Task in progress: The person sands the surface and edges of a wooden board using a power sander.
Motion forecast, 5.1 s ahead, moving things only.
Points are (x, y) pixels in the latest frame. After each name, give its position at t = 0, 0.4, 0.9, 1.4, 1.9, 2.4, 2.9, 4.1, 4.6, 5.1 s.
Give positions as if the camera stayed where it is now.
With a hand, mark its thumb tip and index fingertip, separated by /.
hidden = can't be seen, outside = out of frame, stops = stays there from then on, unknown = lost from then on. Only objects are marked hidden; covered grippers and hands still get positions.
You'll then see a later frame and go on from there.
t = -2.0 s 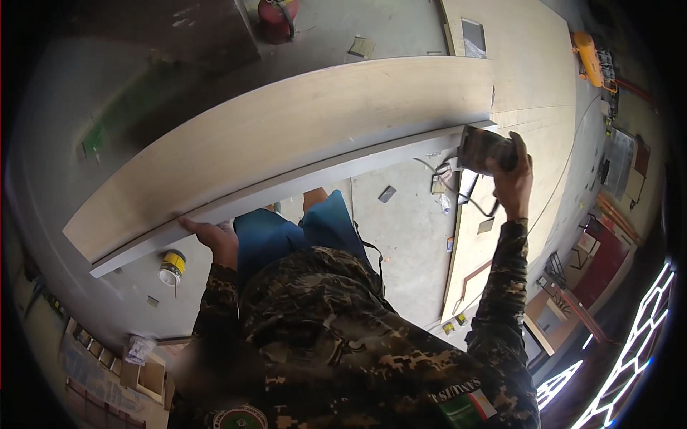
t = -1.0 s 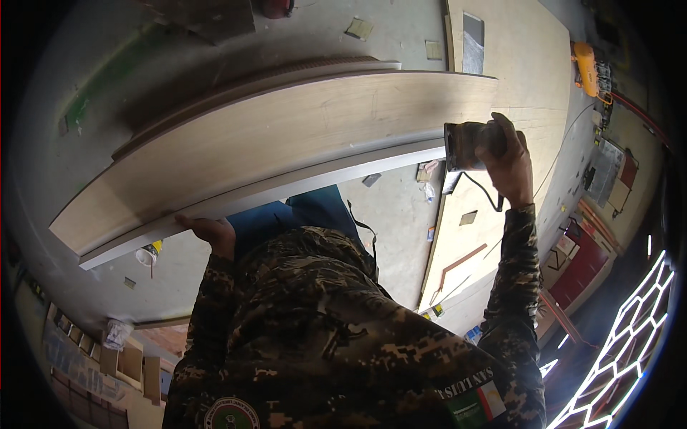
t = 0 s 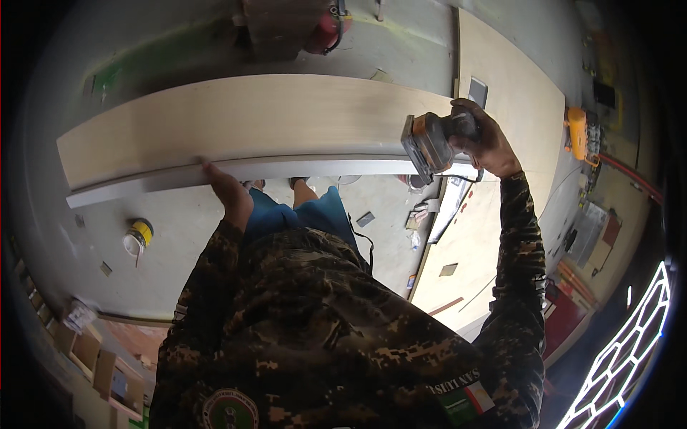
orange and black power sander: (435, 142) (413, 140) (388, 138) (340, 129) (202, 129) (172, 124) (411, 140) (438, 157) (367, 151) (449, 159)
left hand: (201, 162)/(211, 157) (211, 156)/(233, 149) (221, 151)/(232, 146) (270, 162)/(254, 147) (291, 152)/(276, 139) (299, 149)/(275, 134) (278, 153)/(267, 137) (252, 171)/(253, 175) (233, 158)/(236, 150) (212, 151)/(215, 145)
right hand: (451, 139)/(454, 109) (418, 121)/(419, 106) (387, 121)/(379, 103) (333, 108)/(324, 94) (185, 109)/(179, 97) (148, 110)/(159, 99) (425, 128)/(446, 113) (441, 160)/(466, 148) (362, 160)/(396, 138) (450, 162)/(474, 155)

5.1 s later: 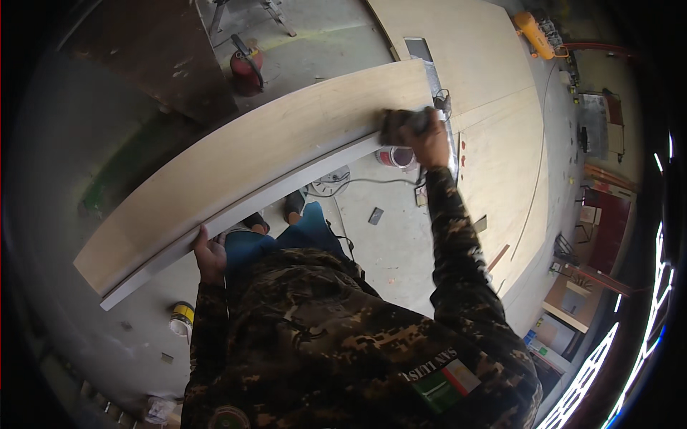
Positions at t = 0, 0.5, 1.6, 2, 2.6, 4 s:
orange and black power sander: (403, 127) (366, 137) (376, 122) (387, 157) (422, 214) (410, 218)
left hand: (199, 225)/(202, 218) (189, 224)/(194, 216) (174, 212)/(177, 209) (222, 214)/(204, 220) (281, 172)/(281, 145) (287, 155)/(287, 132)
right hand: (404, 129)/(424, 109) (366, 143)/(388, 116) (372, 119)/(393, 105) (387, 169)/(415, 143) (425, 221)/(444, 214) (411, 226)/(433, 217)

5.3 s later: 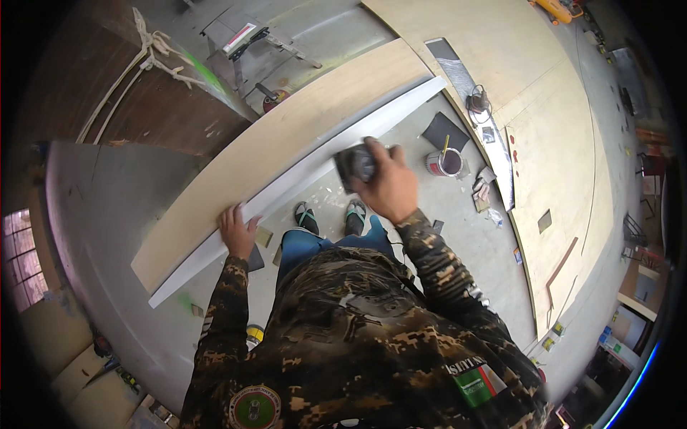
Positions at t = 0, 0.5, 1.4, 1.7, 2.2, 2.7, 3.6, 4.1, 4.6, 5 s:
orange and black power sander: (357, 166) (337, 153) (366, 126) (444, 93) (383, 122) (287, 178) (388, 121) (312, 169) (430, 95) (331, 153)
left hand: (257, 215)/(241, 202) (261, 223)/(238, 214) (259, 225)/(236, 216) (254, 233)/(231, 223) (265, 234)/(240, 224) (264, 237)/(239, 225) (264, 235)/(241, 225) (270, 235)/(249, 224) stops
right hand: (357, 177)/(369, 140) (337, 161)/(341, 131) (368, 135)/(375, 107) (446, 80)/(457, 70) (375, 118)/(380, 95) (285, 184)/(280, 163) (387, 115)/(387, 88) (290, 164)/(305, 153) (418, 87)/(416, 81) (312, 150)/(325, 140)

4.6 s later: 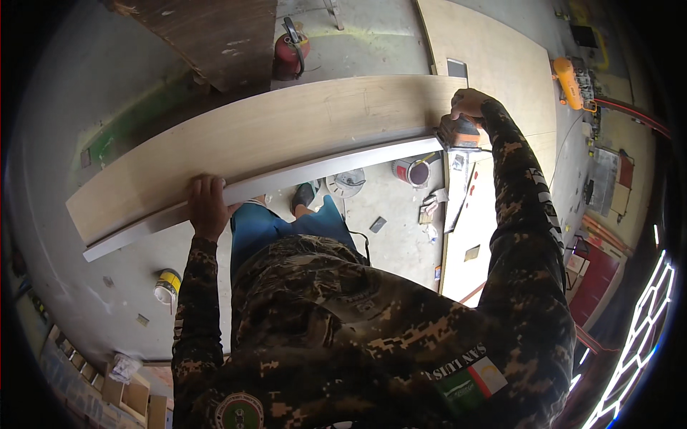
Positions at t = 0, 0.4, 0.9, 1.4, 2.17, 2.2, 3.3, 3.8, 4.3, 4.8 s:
orange and black power sander: (458, 129) (356, 142) (406, 129) (459, 133) (368, 146) (383, 143) (292, 163) (459, 131) (420, 134) (317, 159)
left hand: (238, 199)/(222, 182) (238, 199)/(223, 181) (235, 202)/(220, 184) (235, 199)/(218, 181) (233, 200)/(211, 177) (233, 200)/(211, 177) (231, 196)/(211, 173) (229, 203)/(214, 184) (229, 200)/(208, 179) (225, 196)/(206, 174)
right hand: (454, 116)/(453, 109) (337, 128)/(356, 124) (391, 115)/(406, 114) (459, 120)/(465, 111) (365, 157)/(381, 122) (382, 152)/(402, 118) (286, 151)/(287, 129) (455, 118)/(462, 119) (415, 125)/(424, 110) (312, 174)/(310, 136)

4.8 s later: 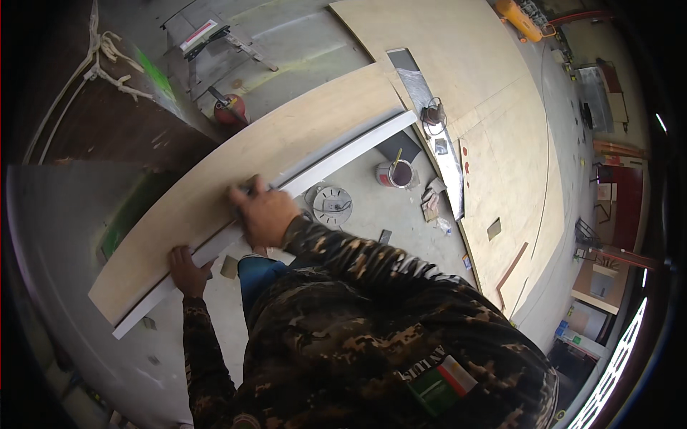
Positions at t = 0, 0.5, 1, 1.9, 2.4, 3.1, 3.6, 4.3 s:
orange and black power sander: (249, 206) (408, 108) (290, 169) (231, 187) (259, 172) (143, 282) (122, 319) (235, 203)
left hand: (210, 261)/(186, 247) (208, 261)/(183, 247) (209, 250)/(185, 240) (149, 288)/(129, 281) (138, 309)/(112, 308) (152, 307)/(134, 310) (154, 303)/(133, 304) (148, 304)/(130, 309)
right hand: (250, 221)/(234, 189) (410, 103)/(423, 89) (293, 176)/(300, 132) (228, 190)/(226, 148) (242, 160)/(248, 140) (129, 275)/(136, 271) (115, 316)/(110, 308) (229, 193)/(236, 175)

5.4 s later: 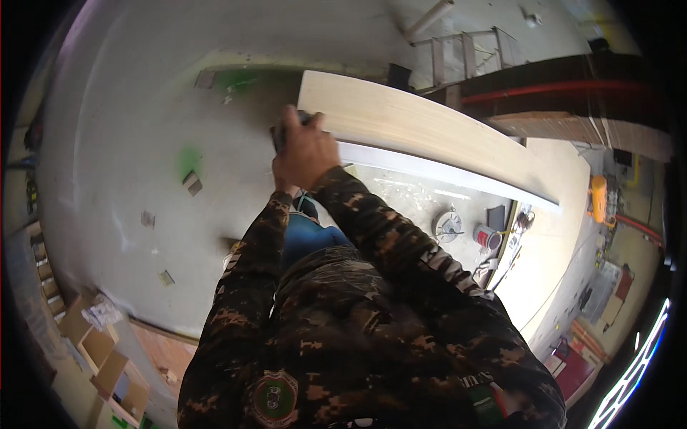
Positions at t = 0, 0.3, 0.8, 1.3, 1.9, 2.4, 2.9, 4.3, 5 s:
orange and black power sander: (290, 133) (362, 150) (505, 194) (520, 200) (385, 167) (421, 177) (502, 191) (428, 168) (360, 148)
left hand: (307, 155)/(291, 139) (313, 162)/(290, 146) (298, 173)/(281, 156) (275, 177)/(264, 164) (291, 170)/(281, 154) (277, 145)/(268, 128) (275, 119)/(271, 115) (282, 82)/(295, 117) (257, 99)/(260, 101)
right hand: (286, 151)/(293, 107) (356, 139)/(366, 112) (508, 184)/(507, 175) (527, 194)/(534, 189) (376, 185)/(390, 152) (413, 187)/(432, 166) (500, 198)/(519, 199) (424, 176)/(459, 172) (350, 157)/(369, 137)

